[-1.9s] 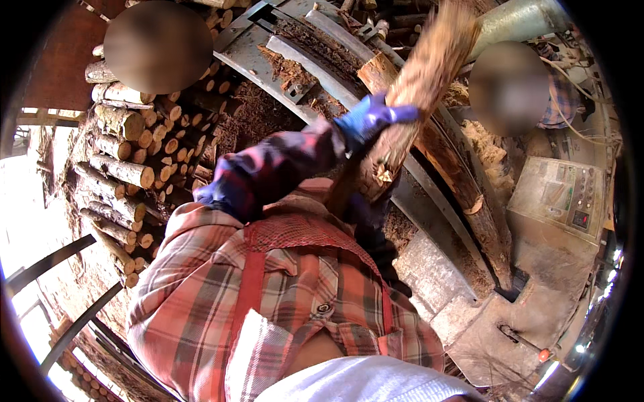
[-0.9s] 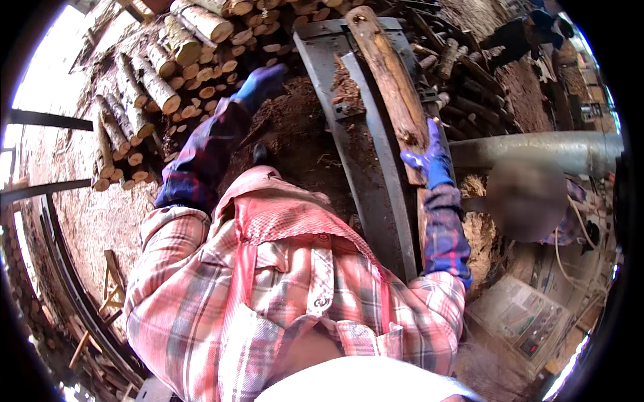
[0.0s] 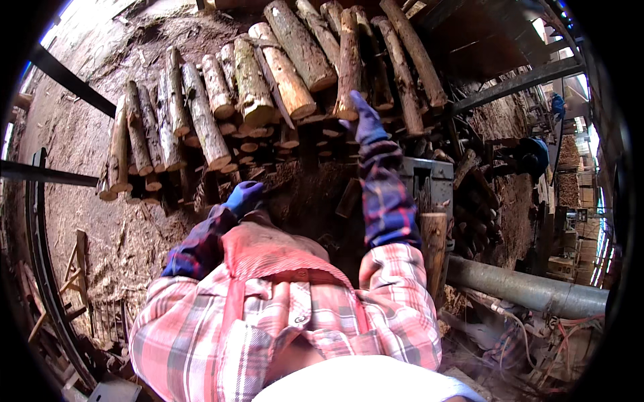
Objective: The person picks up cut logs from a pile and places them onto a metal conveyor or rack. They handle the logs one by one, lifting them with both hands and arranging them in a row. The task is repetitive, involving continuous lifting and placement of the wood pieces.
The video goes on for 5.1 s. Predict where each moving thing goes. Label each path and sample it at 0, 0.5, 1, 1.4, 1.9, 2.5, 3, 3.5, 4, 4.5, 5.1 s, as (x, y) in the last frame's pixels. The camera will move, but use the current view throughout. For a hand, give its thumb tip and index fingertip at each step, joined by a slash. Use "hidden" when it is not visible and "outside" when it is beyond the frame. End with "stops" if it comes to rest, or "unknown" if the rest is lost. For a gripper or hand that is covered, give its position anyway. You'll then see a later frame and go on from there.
slim reddish-brown log: (348, 62) (323, 153) (393, 208) (443, 175) (422, 212) (417, 241) (413, 260) (413, 260) (413, 260) hidden hidden
slim tan peeled log: (401, 72) (401, 72) (401, 72) (401, 72) (401, 72) (400, 69) (395, 155) (441, 332) (413, 261) (455, 218) (424, 220)
left hand: (262, 183)/(263, 190) (306, 142)/(314, 146) (394, 235)/(405, 225) (394, 242)/(393, 236) (320, 212)/(320, 213) (286, 158)/(288, 163) (378, 170)/(386, 166) (402, 349)/(412, 338) (421, 265)/(419, 267) (434, 241)/(441, 211) (300, 195)/(294, 200)
right hand: (355, 99)/(351, 99) (320, 223)/(324, 206) (370, 261)/(378, 243) (427, 233)/(441, 223) (404, 286)/(429, 275) (397, 124)/(421, 103) (378, 212)/(387, 189) (377, 334)/(394, 330) (361, 303)/(374, 288) (435, 232)/(445, 219) (431, 250)/(450, 244)

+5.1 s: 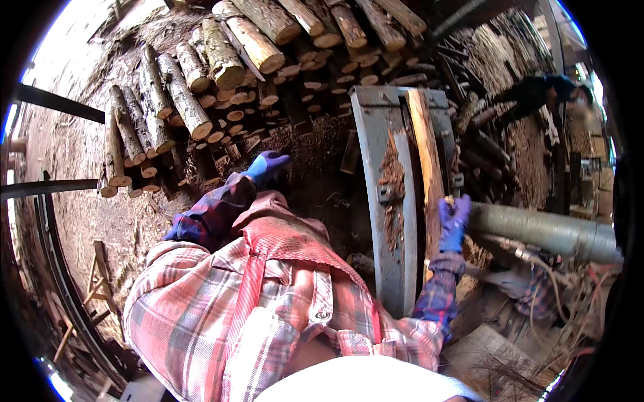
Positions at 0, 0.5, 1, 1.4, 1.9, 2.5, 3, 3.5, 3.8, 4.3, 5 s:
slim tan peeled log: (429, 166) (432, 220) (431, 271) (431, 271) (431, 271) hidden hidden hidden hidden hidden hidden
patchy orange-brown log: (345, 20) (342, 10) (345, 53) (418, 192) (414, 224) (417, 125) (430, 147) (433, 192) (434, 217) stops
slim pale log with twig stub: (301, 14) (301, 14) (301, 14) (301, 14) (301, 14) (301, 14) (301, 14) (291, 0) (322, 52) (419, 171) (392, 155)
left hand: (289, 157)/(284, 164) (264, 135)/(267, 140) (294, 75)/(299, 77) (445, 232)/(445, 218) (426, 267)/(416, 268) (325, 151)/(327, 149) (300, 149)/(300, 155) (252, 124)/(254, 130) (288, 69)/(299, 71) (452, 247)/(456, 222) (411, 241)/(409, 231)
right hand: (441, 198)/(461, 189) (346, 46)/(368, 27) (354, 81)/(342, 82) (371, 236)/(387, 220) (369, 282)/(373, 270) (428, 194)/(450, 182) (419, 155)/(447, 139) (309, 30)/(315, 13) (348, 85)/(330, 87) (373, 283)/(383, 256) (388, 248)/(394, 232)

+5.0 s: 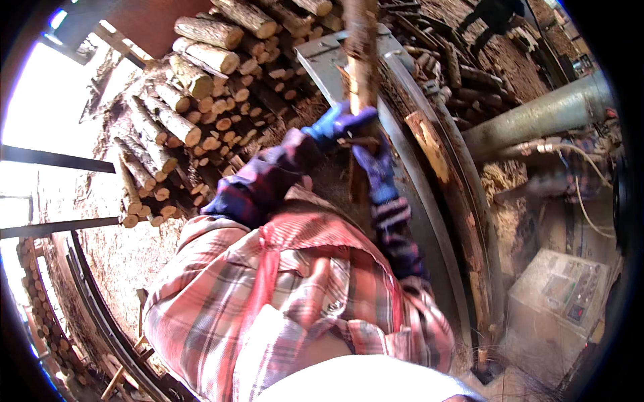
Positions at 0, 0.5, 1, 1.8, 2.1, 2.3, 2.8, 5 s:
slim pale log with twig stub: (362, 90) (382, 67) (445, 179) (445, 179) (445, 179) (445, 179) (445, 179) hidden
brown log with stringy bark: outside outside outside (293, 11) (305, 75) (368, 95) (440, 139) hidden
left hand: (374, 115)/(375, 116) (308, 118)/(307, 114) (294, 107)/(297, 109) (241, 59)/(253, 64) (285, 55)/(302, 55) (349, 55)/(362, 54) (425, 163)/(425, 152) (212, 125)/(219, 127)
right hand: (365, 143)/(368, 130) (399, 100)/(412, 84) (388, 56)/(405, 38) (296, 7)/(295, 19) (303, 88)/(299, 84) (346, 136)/(359, 110) (387, 195)/(390, 180) (232, 33)/(236, 44)

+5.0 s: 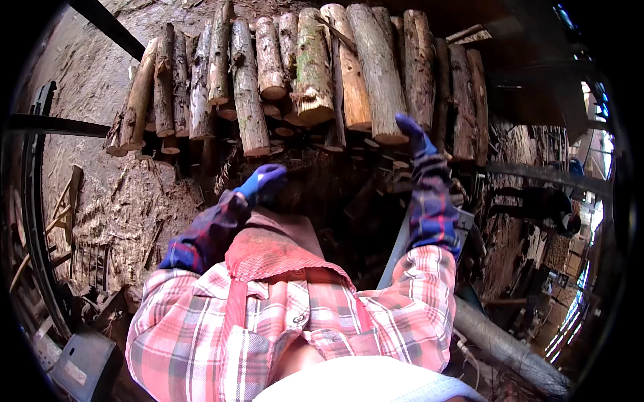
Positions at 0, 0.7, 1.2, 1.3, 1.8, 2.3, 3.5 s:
thick grey-barked log: (377, 72) (370, 294) (434, 337) (460, 319) (437, 282) (423, 303) (423, 303)
thick pale orange log: (348, 68) (348, 68) (348, 68) (348, 68) (348, 68) (348, 68) (331, 221)
left hand: (283, 168)/(287, 171) (361, 231)/(373, 233) (437, 302)/(448, 271) (446, 294)/(450, 261) (276, 224)/(278, 218) (228, 208)/(234, 206) (328, 201)/(336, 200)
right hand: (399, 114)/(384, 112) (341, 324)/(360, 290) (399, 310)/(433, 300) (428, 303)/(460, 295) (414, 299)/(446, 289) (333, 192)/(360, 169) (316, 292)/(324, 271)

